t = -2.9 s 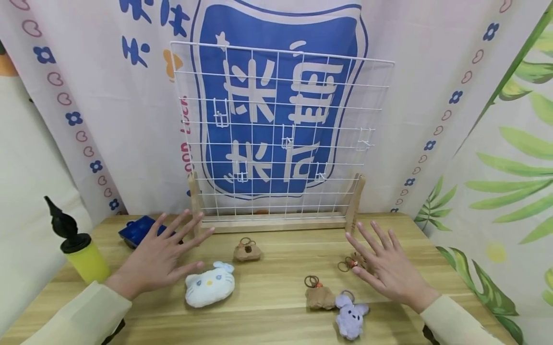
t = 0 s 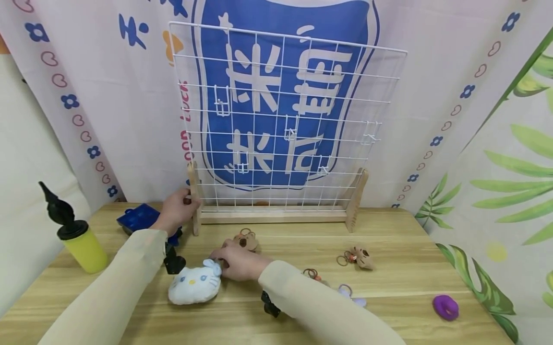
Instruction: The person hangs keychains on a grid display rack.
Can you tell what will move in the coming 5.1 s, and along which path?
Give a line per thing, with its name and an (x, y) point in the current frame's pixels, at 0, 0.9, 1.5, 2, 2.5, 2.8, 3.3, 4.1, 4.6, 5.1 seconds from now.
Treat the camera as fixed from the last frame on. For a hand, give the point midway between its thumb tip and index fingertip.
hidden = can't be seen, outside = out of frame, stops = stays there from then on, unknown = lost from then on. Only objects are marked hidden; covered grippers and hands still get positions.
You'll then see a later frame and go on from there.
white cat plush keychain: (195, 284) (195, 283) (196, 284) (197, 284) (198, 281) (205, 272) (224, 255) (217, 199) (216, 158) (213, 144)
right hand: (208, 265) (211, 267) (217, 268) (217, 261) (214, 249) (215, 241) (218, 226) (223, 162) (221, 118) (218, 104)

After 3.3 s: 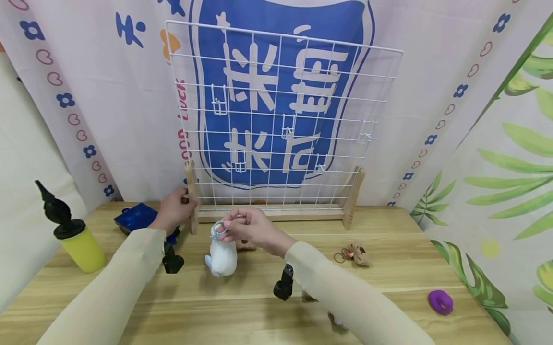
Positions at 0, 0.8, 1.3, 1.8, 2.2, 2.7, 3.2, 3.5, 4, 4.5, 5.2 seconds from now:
white cat plush keychain: (222, 254) (215, 197) (214, 157) (211, 143) stops
right hand: (216, 225) (221, 161) (219, 117) (216, 103) (216, 107) (218, 109) (228, 114) (228, 141) (238, 209) (239, 224) (237, 236)

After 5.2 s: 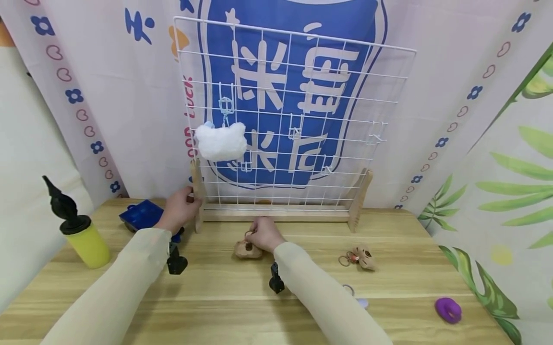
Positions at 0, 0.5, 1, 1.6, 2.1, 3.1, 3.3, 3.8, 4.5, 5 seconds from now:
brown capybara plush keychain: (248, 250) (247, 250) (248, 250) (248, 253) (248, 252) (241, 232) (236, 218) (237, 194) (241, 199) (246, 199)
right hand: (241, 236) (242, 234) (240, 234) (238, 238) (243, 231) (236, 207) (238, 196) (245, 174) stops

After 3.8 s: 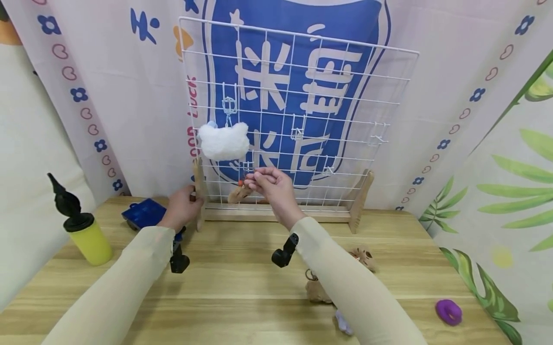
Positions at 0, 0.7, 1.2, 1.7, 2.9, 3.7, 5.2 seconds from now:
right hand: (247, 174) (245, 174) (246, 177) (258, 183) (305, 263) (301, 278) (305, 270)

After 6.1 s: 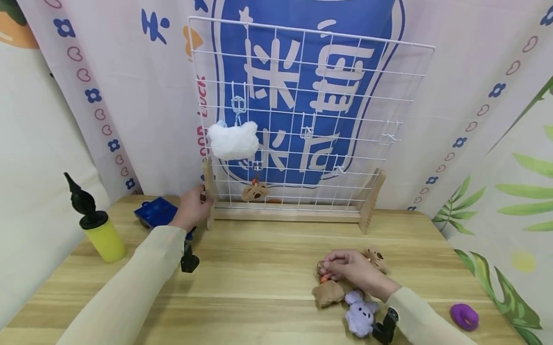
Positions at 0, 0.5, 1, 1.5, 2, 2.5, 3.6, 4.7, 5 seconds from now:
brown capybara plush keychain: (328, 292) (310, 260) (303, 212) (306, 175) (305, 164) (302, 164) (303, 160) stops
right hand: (315, 264) (313, 242) (311, 192) (312, 149) (313, 137) (307, 138) (316, 164) (351, 279) (351, 290)

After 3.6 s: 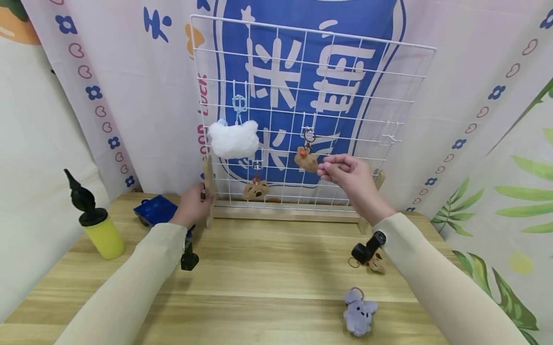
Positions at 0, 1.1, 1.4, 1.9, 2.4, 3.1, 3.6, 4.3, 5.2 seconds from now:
purple bunny plush keychain: (359, 314) (359, 314) (359, 314) (359, 315) (361, 312) (363, 307) (365, 310) (348, 247) (343, 193)
right hand: (316, 163) (350, 278) (349, 290) (347, 293) (351, 292) (356, 284) (360, 276) (352, 228) (347, 175)

